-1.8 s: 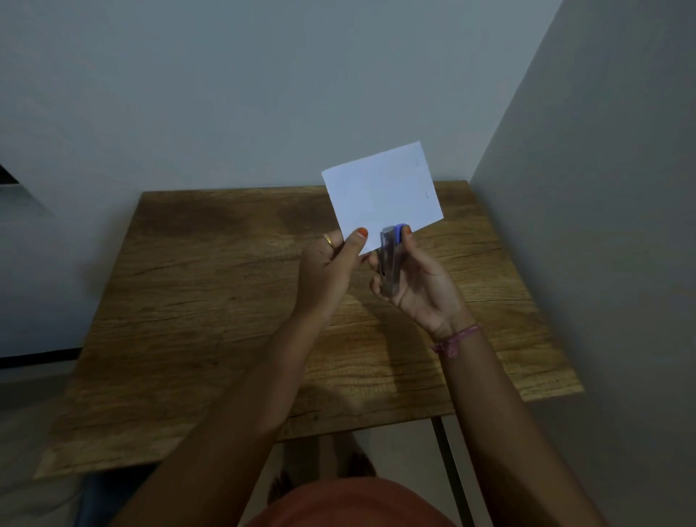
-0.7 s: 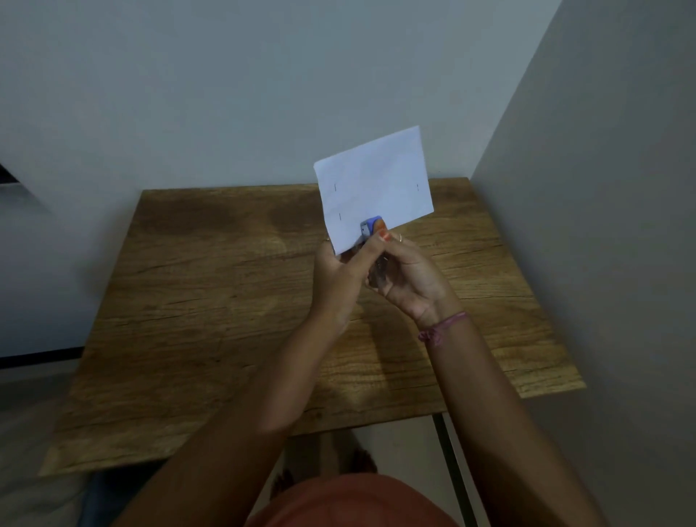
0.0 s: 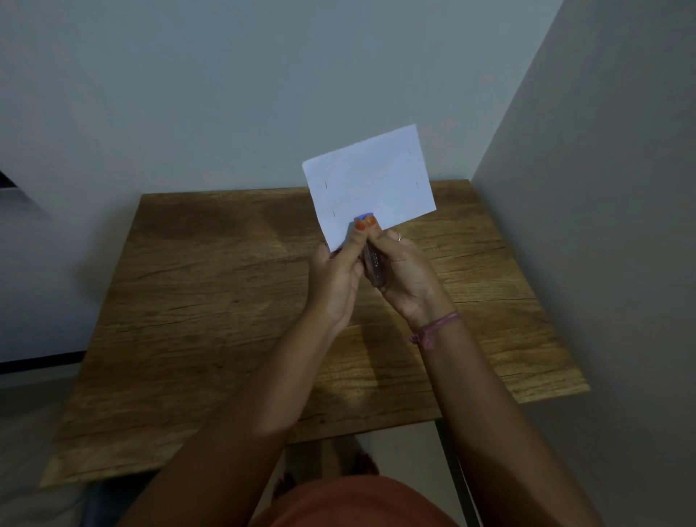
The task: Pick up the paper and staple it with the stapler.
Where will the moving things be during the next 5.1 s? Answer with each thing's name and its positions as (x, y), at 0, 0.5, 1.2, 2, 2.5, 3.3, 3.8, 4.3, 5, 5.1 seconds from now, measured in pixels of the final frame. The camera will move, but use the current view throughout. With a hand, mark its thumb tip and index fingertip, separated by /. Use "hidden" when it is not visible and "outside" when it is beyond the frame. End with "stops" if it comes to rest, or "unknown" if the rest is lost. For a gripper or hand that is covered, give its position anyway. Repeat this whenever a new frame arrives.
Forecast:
white folded paper: (370, 184) (367, 176) (360, 179) (371, 174) (330, 180) (367, 226) (377, 247) (382, 255) (386, 247) (386, 248)
small metal stapler with blue tip: (371, 251) (397, 236) (393, 236) (398, 235) (409, 273) (414, 300) stops
left hand: (362, 223)/(364, 209) (347, 215)/(352, 199) (406, 227)/(390, 210) (372, 214)/(377, 206) (327, 209)/(325, 199) (339, 226)/(343, 215) (345, 240)/(349, 234) (338, 241)/(355, 237) (360, 227)/(358, 233) (358, 227)/(353, 231)
right hand: (363, 223)/(351, 229) (402, 208)/(387, 216) (397, 206)/(372, 206) (398, 203)/(377, 210) (393, 270)/(397, 272) (398, 217)/(386, 231) (394, 247)/(392, 237) (406, 246)/(397, 249) (425, 239)/(401, 245) (422, 239)/(399, 246)

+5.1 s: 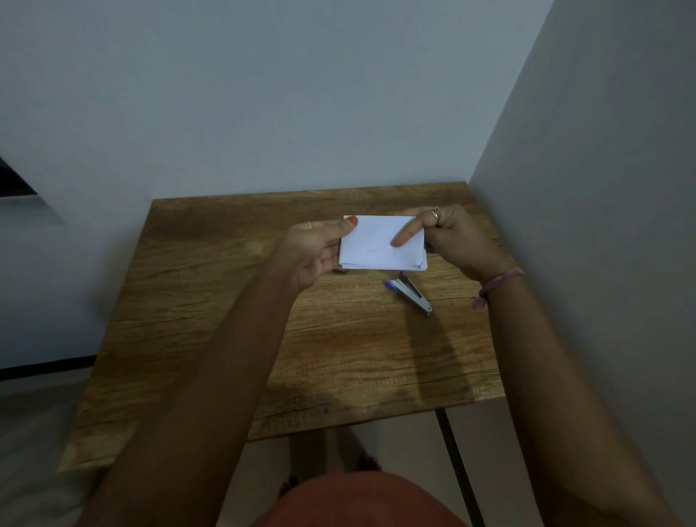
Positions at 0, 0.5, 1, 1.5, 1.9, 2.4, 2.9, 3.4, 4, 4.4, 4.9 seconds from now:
white folded paper: (383, 242) (386, 256) (383, 253) (375, 242) (367, 240) (374, 229) (353, 228) (345, 215) (347, 202) (354, 205) (350, 201)
small metal stapler with blue tip: (410, 293) (410, 293) (410, 293) (410, 293) (410, 293) (410, 293) (410, 293) (406, 277) (383, 254) stops
left hand: (356, 223)/(352, 228) (368, 230)/(360, 230) (369, 230)/(362, 224) (363, 197)/(361, 204) (360, 193)/(354, 200) (335, 186)/(314, 172) (351, 236)/(346, 216) (352, 238)/(341, 205) (361, 231)/(343, 192) (365, 238)/(353, 196) (382, 231)/(365, 210)
right hand: (417, 234)/(395, 240) (387, 225)/(378, 231) (380, 229)/(377, 225) (384, 219)/(388, 228) (400, 238)/(389, 228) (404, 242)/(397, 232) (403, 247)/(400, 249) (405, 266)/(394, 269) (385, 230)/(363, 236) (380, 231)/(364, 239) (374, 232)/(370, 242)

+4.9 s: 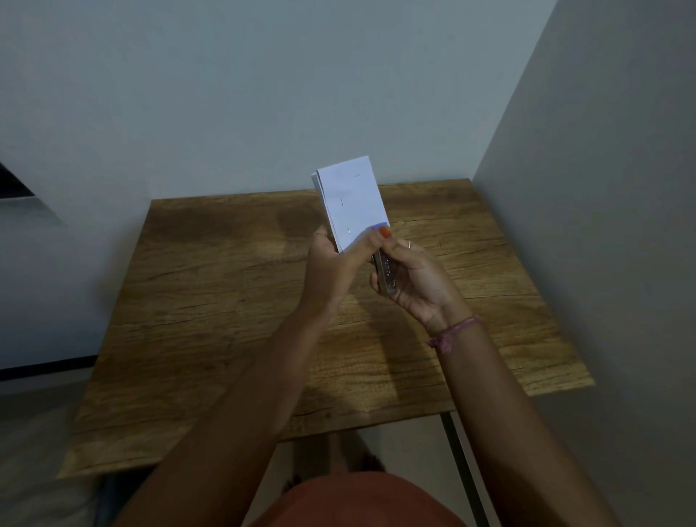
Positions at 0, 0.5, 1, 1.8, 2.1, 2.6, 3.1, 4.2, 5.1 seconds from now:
white folded paper: (351, 202) (352, 202) (340, 217) (366, 230) (368, 230) (368, 209) (370, 208) (370, 212) (343, 220)
small metal stapler with blue tip: (385, 260) (381, 259) (384, 261) (400, 257) (396, 258) (395, 247) (392, 247) (386, 258) (403, 256)
left hand: (384, 233)/(367, 211) (386, 233)/(372, 219) (356, 217)/(350, 211) (376, 233)/(373, 226) (379, 227)/(374, 228) (366, 223)/(369, 220) (357, 222)/(362, 221) (385, 232)/(377, 223) (315, 236)/(311, 228)
right hand: (376, 234)/(372, 244) (375, 233)/(362, 241) (379, 239)/(370, 250) (385, 241)/(378, 253) (384, 241)/(381, 252) (384, 224)/(380, 236) (387, 225)/(376, 234) (373, 239)/(373, 243) (397, 251)/(392, 249)

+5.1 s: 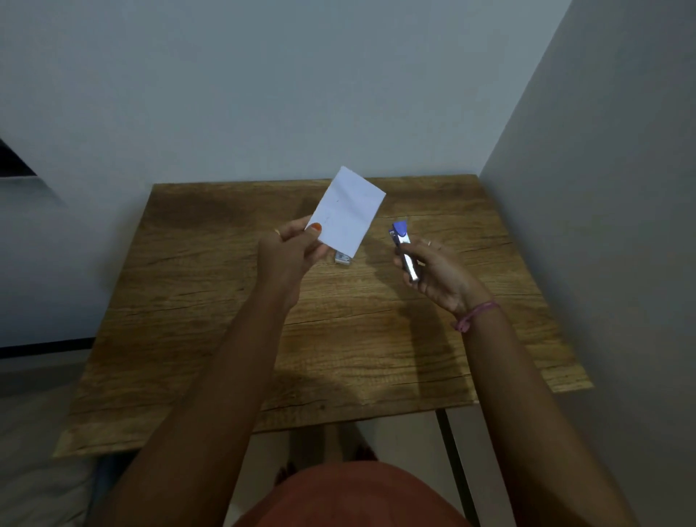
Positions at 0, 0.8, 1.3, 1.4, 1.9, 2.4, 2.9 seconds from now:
white folded paper: (346, 212) (295, 252) stops
small metal stapler with blue tip: (406, 251) (389, 247) stops
left hand: (317, 227)/(313, 219) (278, 264)/(269, 268) (271, 259)/(267, 269) (271, 261)/(267, 269) (273, 271)/(265, 271) (274, 275)/(262, 270) (279, 259)/(272, 252)
right hand: (400, 246)/(395, 244) (380, 251)/(392, 247) (376, 253)/(398, 250) (377, 255)/(400, 250) (387, 268)/(399, 260) (384, 274)/(399, 260) (386, 266)/(408, 256)

